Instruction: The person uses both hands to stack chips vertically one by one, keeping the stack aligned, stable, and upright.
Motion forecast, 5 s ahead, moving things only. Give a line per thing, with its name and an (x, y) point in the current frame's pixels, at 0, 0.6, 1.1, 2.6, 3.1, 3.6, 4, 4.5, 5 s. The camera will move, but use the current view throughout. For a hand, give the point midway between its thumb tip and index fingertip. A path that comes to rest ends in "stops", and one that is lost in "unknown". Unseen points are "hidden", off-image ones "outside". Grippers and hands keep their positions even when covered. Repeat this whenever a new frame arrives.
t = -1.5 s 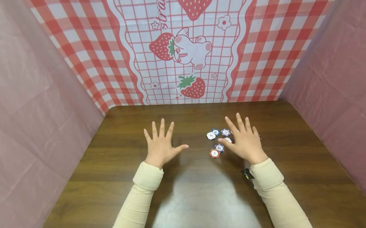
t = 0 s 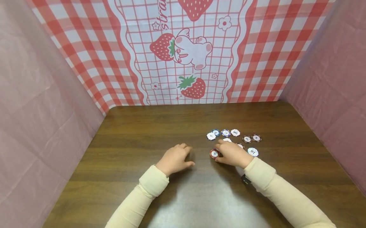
red-rimmed poker chip: (214, 154) (214, 154) (213, 156) (200, 167) stops
left hand: (196, 156) (197, 161) (198, 161) (200, 166) stops
right hand: (218, 155) (218, 156) (217, 158) (206, 168) (205, 167) (209, 163) (215, 152) (223, 148) (223, 149)

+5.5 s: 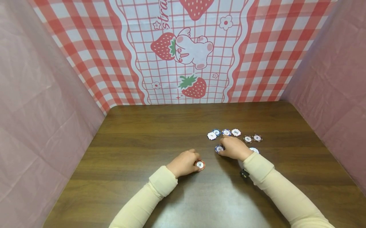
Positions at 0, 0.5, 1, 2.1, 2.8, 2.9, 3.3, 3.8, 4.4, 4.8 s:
purple-rimmed poker chip: (220, 149) (219, 150) (212, 153) (203, 163) stops
right hand: (224, 151) (223, 150) (215, 153) (206, 162) (205, 163) (205, 163) (205, 163) (205, 162) (211, 150) (215, 138)

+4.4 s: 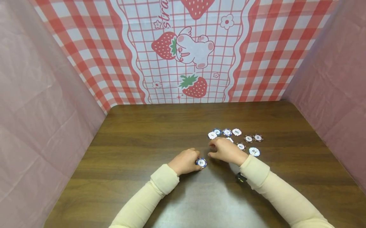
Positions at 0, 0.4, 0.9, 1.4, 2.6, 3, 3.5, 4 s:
black-rimmed white poker chip: (212, 136) (212, 136) (212, 136) (212, 135) (213, 138) (211, 143) (208, 150) (206, 157)
right hand: (212, 149) (216, 138) (217, 138) (217, 139) (217, 140) (215, 144) (212, 151) (209, 158)

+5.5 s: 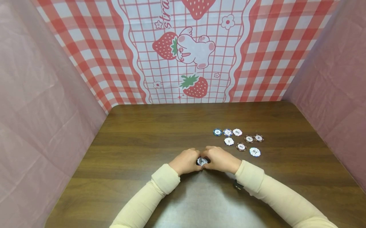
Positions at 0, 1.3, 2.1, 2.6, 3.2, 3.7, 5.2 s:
black-rimmed white poker chip: (229, 141) (229, 141) (229, 141) (228, 140) (228, 141) (228, 142) (212, 150)
right hand: (206, 163) (213, 148) (229, 139) (230, 141) (232, 143) (234, 144) (215, 150)

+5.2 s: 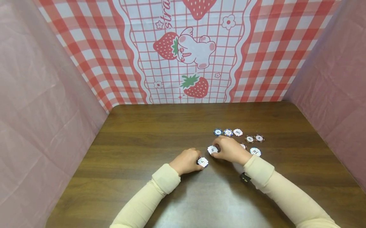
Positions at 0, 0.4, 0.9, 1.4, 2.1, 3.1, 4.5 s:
black-rimmed white poker chip: (213, 150) (208, 155) (205, 160) (203, 160) stops
right hand: (216, 150) (211, 155) (208, 159) (206, 161) (206, 162) (206, 162) (220, 134)

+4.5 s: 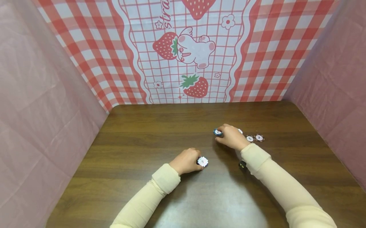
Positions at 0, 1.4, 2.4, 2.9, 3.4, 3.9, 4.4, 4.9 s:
blue-rimmed poker chip: (218, 132) (217, 132) (217, 134) (216, 136) (213, 140) (209, 149) (206, 156) (203, 159)
right hand: (219, 134) (221, 134) (221, 134) (219, 136) (216, 140) (213, 148) (209, 156) (206, 159)

